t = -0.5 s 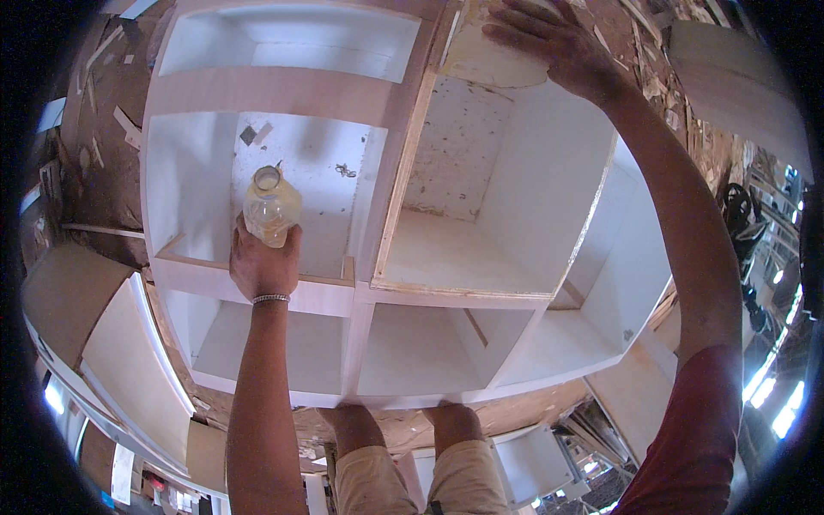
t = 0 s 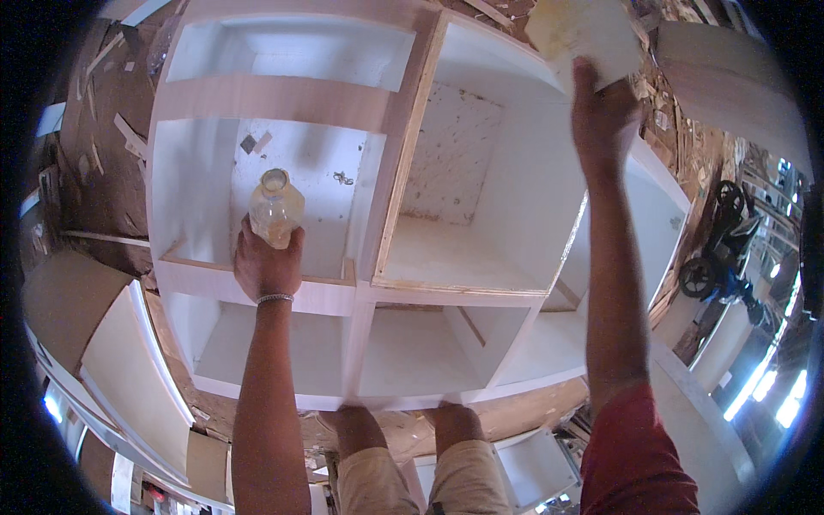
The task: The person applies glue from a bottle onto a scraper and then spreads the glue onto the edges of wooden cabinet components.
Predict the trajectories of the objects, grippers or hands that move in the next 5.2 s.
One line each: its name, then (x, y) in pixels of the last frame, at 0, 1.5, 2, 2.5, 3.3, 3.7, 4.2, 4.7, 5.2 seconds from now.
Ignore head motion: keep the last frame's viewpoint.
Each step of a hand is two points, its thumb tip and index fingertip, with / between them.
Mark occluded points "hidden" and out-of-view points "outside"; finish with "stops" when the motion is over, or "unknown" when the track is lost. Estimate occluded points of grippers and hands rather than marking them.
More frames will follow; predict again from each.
flat white glue scraper: (582, 39) (482, 57) (528, 78) (524, 96) (566, 108) (569, 103) (569, 117) (586, 118) (587, 121)
right hand: (576, 61)/(585, 61) (507, 89)/(492, 54) (542, 114)/(539, 72) (545, 125)/(532, 88) (575, 139)/(572, 105) (579, 135)/(576, 101) (587, 151)/(583, 114) (602, 145)/(597, 117) (604, 152)/(598, 122)

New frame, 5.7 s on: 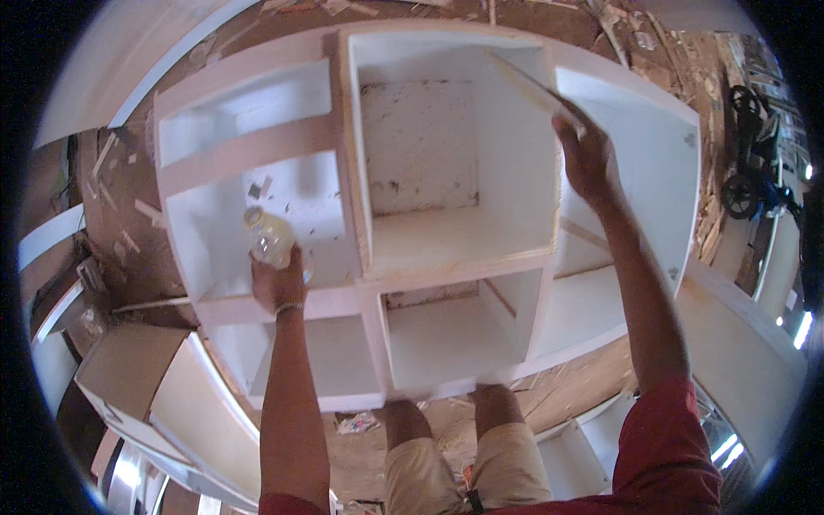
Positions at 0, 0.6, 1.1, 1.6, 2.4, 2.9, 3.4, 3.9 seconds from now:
clear plastic glue bottle: (270, 239) (234, 239) outside hidden hidden hidden (586, 509) outside
flat white glue scraper: (530, 88) (514, 384) outside outside outside (639, 470) (586, 511) outside
left hand: (295, 244)/(262, 250) (247, 232)/(211, 240) outside outside outside/(611, 504) (626, 476)/(638, 467) (579, 514)/(583, 509) outside
right hand: (556, 119)/(544, 91) (521, 410)/(519, 386) outside outside outside outside outside outside

